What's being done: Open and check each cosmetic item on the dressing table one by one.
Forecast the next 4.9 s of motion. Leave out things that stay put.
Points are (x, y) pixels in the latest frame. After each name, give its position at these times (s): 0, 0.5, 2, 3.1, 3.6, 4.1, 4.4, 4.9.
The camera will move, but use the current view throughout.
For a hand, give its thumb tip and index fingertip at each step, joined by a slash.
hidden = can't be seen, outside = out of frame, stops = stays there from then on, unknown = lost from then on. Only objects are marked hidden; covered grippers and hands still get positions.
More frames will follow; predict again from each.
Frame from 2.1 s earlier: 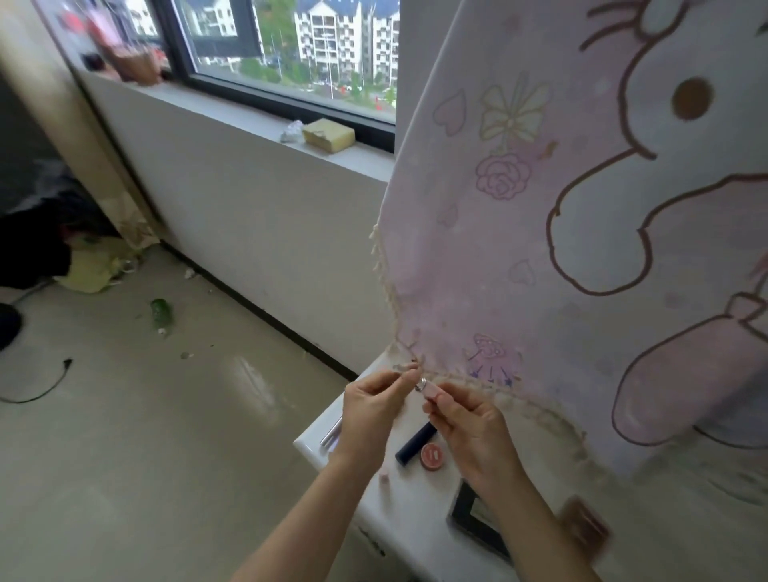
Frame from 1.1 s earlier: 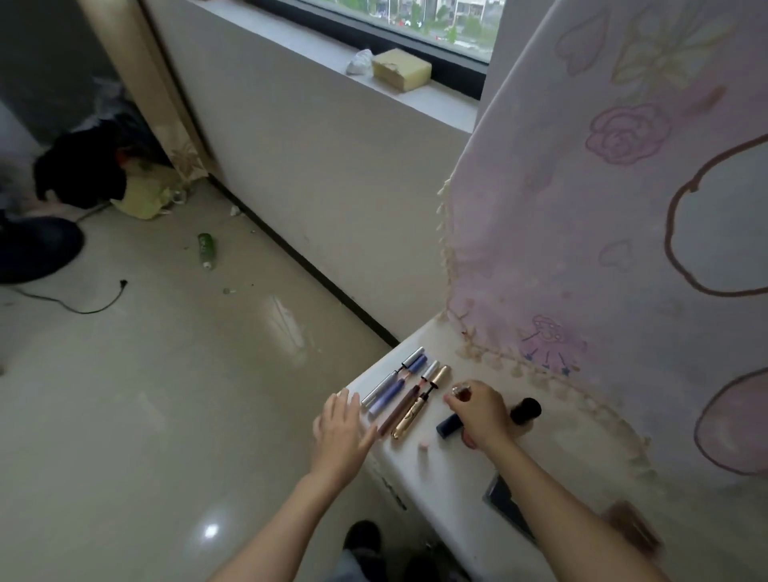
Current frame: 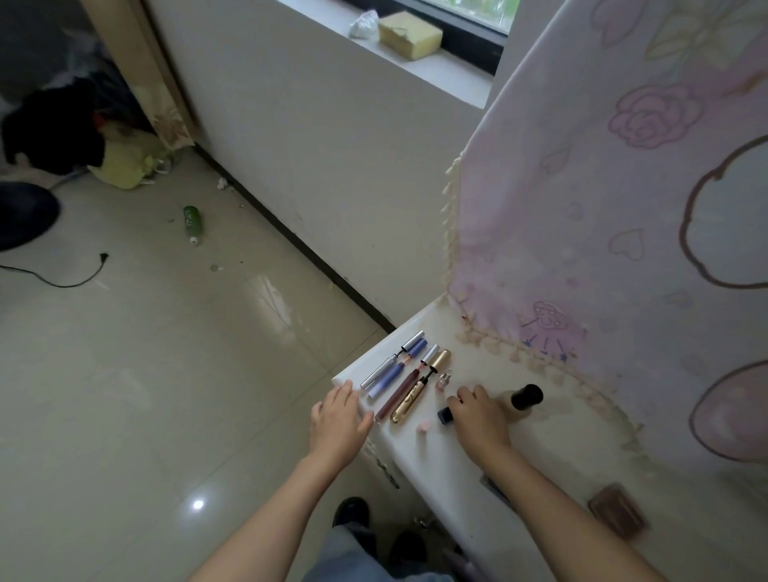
navy lipstick tube with white tip: (445, 415) (460, 391) (379, 374) (426, 368) (437, 387) (442, 385) (442, 396) (452, 391)
navy lipstick cap: hidden (492, 367) (466, 423) (445, 442) stops
left hand: (370, 406)/(358, 380) (408, 380)/(407, 359) (385, 397)/(389, 381) (425, 386)/(440, 367) (431, 405)/(450, 387) (443, 410)/(452, 389) (430, 420)/(445, 393) (441, 415)/(456, 388)
right hand: (468, 466)/(462, 438) (481, 374)/(478, 368) (458, 426)/(465, 409) (451, 367)/(447, 323) (441, 377)/(446, 335) (423, 389)/(439, 370) (426, 395)/(443, 393) (447, 392)/(454, 393)

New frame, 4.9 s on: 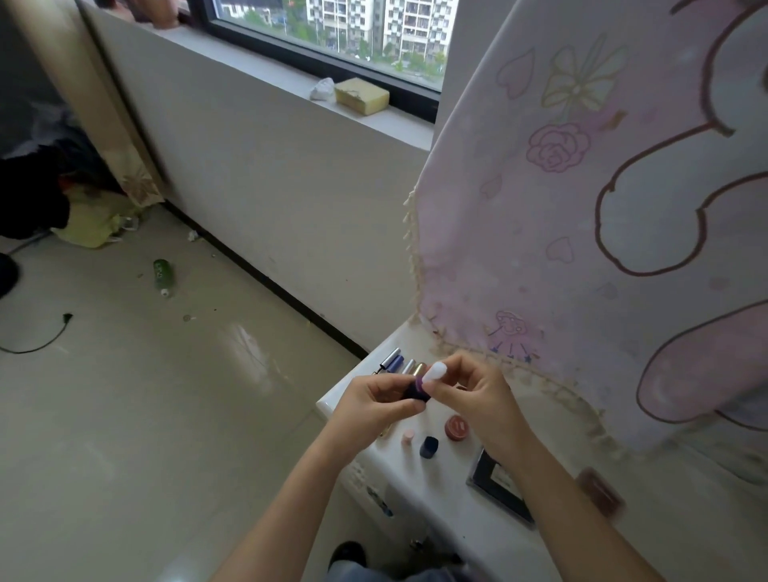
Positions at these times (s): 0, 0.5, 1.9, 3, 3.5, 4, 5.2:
navy lipstick tube with white tip: (425, 383) (413, 382) (437, 396) stops
small round pot of red blush: (456, 430) (456, 430) (456, 430) (451, 430) (467, 427) (458, 350) (458, 357)
round pink pot lid: (457, 426) (457, 426) (457, 426) (451, 427) (468, 423) (464, 348) (468, 356)
left hand: (418, 407)/(429, 381) (410, 405)/(421, 383) (335, 481)/(329, 432) (337, 434)/(339, 395) (345, 418)/(340, 388) (450, 367)/(448, 325) (460, 380)/(472, 347)
right hand: (420, 383)/(426, 383) (413, 377)/(405, 370) (443, 394)/(441, 392) (457, 439)/(453, 426) (462, 430)/(466, 407) (450, 363)/(461, 338) (454, 345)/(462, 343)

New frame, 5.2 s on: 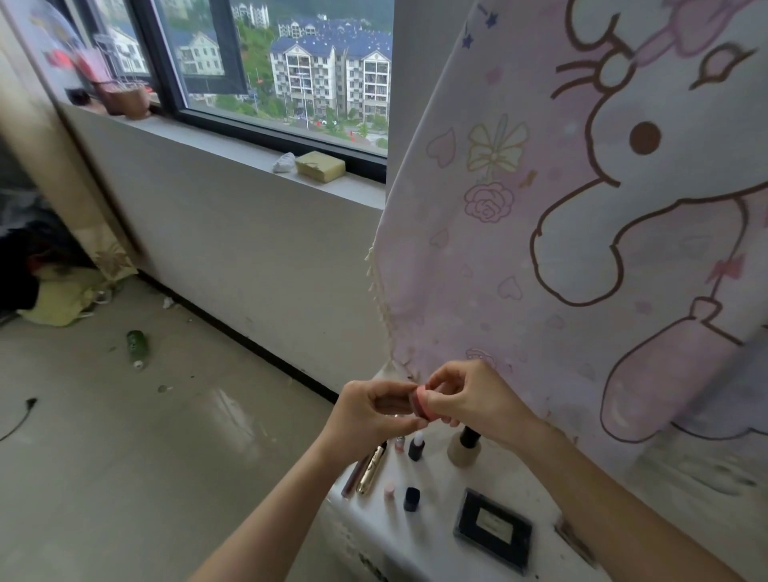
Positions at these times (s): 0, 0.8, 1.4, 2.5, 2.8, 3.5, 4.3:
small round pot of red blush: (418, 403) (407, 399) (402, 408) (346, 446) (343, 468) (431, 470) (440, 480)
round pink pot lid: (425, 402) (416, 398) (411, 404) (454, 477) (440, 505) (439, 517) (439, 517)
left hand: (422, 426)/(427, 393) (412, 425)/(416, 383) (405, 431)/(413, 399) (354, 469)/(352, 438) (356, 489)/(349, 459) (430, 488)/(428, 460) (356, 517)/(339, 483)
right hand: (412, 392)/(419, 390) (410, 399)/(410, 381) (405, 417)/(398, 392) (441, 487)/(443, 457) (428, 510)/(432, 486) (415, 480)/(422, 454) (432, 476)/(445, 478)

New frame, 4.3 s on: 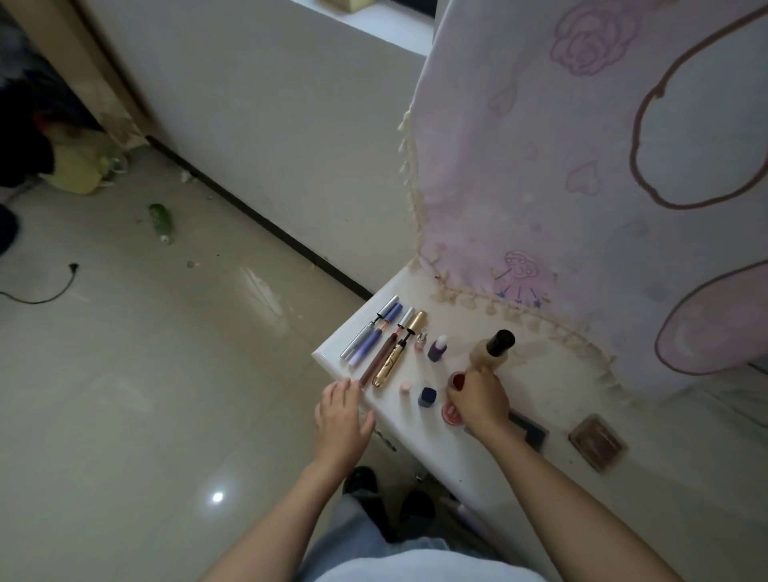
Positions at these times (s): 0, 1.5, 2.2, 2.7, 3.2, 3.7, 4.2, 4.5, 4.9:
beige foundation bottle: (486, 355) (600, 370) (701, 433) (683, 423) (642, 408) (525, 378) (536, 383) (545, 379) (531, 362)
black foundation cap: (500, 343) (714, 368) outside outside outside outside (705, 430) (688, 443) (606, 400)
left hand: (371, 406)/(356, 374) (615, 415)/(634, 395) (745, 500)/(753, 494) (749, 494)/(751, 470) (666, 478)/(677, 456) (557, 415)/(553, 407) (545, 422)/(558, 410) (560, 404)/(568, 397) (541, 372)/(540, 359)
right hand: (451, 378)/(463, 381) (656, 334)/(696, 308) outside outside outside outside (697, 414)/(713, 405) (675, 425)/(696, 419) (603, 403)/(598, 383)

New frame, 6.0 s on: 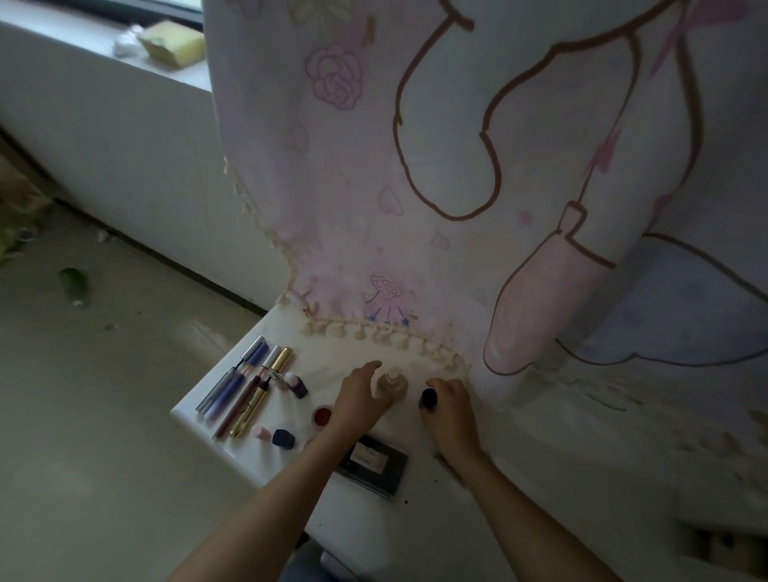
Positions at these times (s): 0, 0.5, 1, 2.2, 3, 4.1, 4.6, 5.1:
black powder compact: (372, 463) (367, 459) (366, 466) (193, 566) (245, 471) (279, 509) (343, 555) (396, 557)
left hand: (390, 390)/(377, 356) (313, 446)/(316, 437) (309, 540)/(320, 537) (194, 548)/(191, 502) (247, 462)/(252, 415) (256, 509)/(277, 435) (300, 545)/(322, 487) (344, 562)/(361, 505)
right hand: (426, 399)/(427, 377) (376, 470)/(388, 430) (362, 493)/(379, 441) (214, 569)/(205, 525) (252, 511)/(275, 409) (277, 485)/(287, 473) (382, 502)/(364, 514) (444, 518)/(433, 522)

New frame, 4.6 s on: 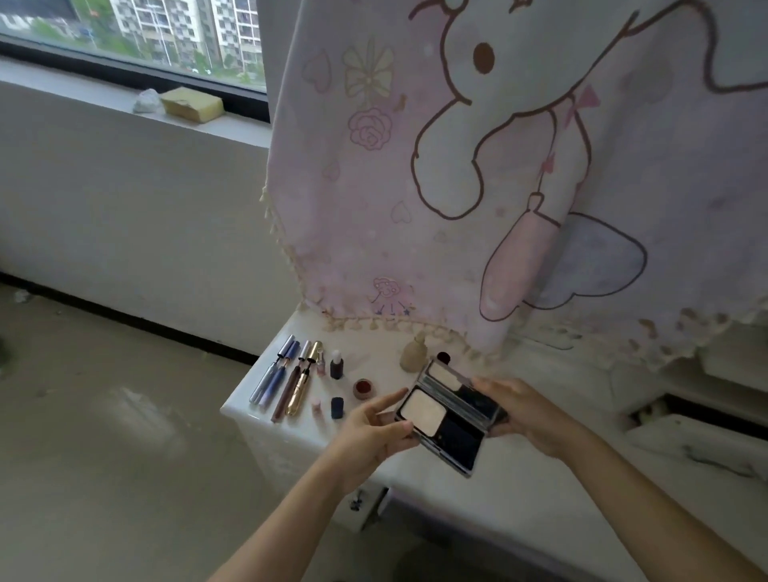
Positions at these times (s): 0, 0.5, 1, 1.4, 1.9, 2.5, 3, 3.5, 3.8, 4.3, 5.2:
black powder compact: (446, 419) (467, 435) (444, 424) (422, 410) (419, 411) (426, 419) stops
clear eyeshadow palette: (474, 398) (474, 398) (474, 398) (474, 398) (474, 398) (464, 401) (479, 398) (477, 359) (470, 352) (465, 359) (458, 372)
left hand: (409, 430)/(412, 394) (433, 450)/(434, 411) (419, 445)/(407, 436) (416, 440)/(418, 426) (412, 440)/(416, 428) (411, 465)/(385, 439) (418, 443)/(401, 416) (499, 389)/(483, 340) (488, 378)/(483, 337) (489, 384)/(471, 344) (457, 407)/(451, 358)
right hand: (465, 377)/(452, 393) (492, 405)/(485, 410) (467, 392)/(459, 398) (441, 378)/(435, 388) (438, 380)/(432, 387) (470, 412)/(471, 382) (494, 417)/(480, 377) (517, 384)/(495, 337) (506, 374)/(492, 331) (512, 378)/(487, 342) (498, 337)/(490, 345)

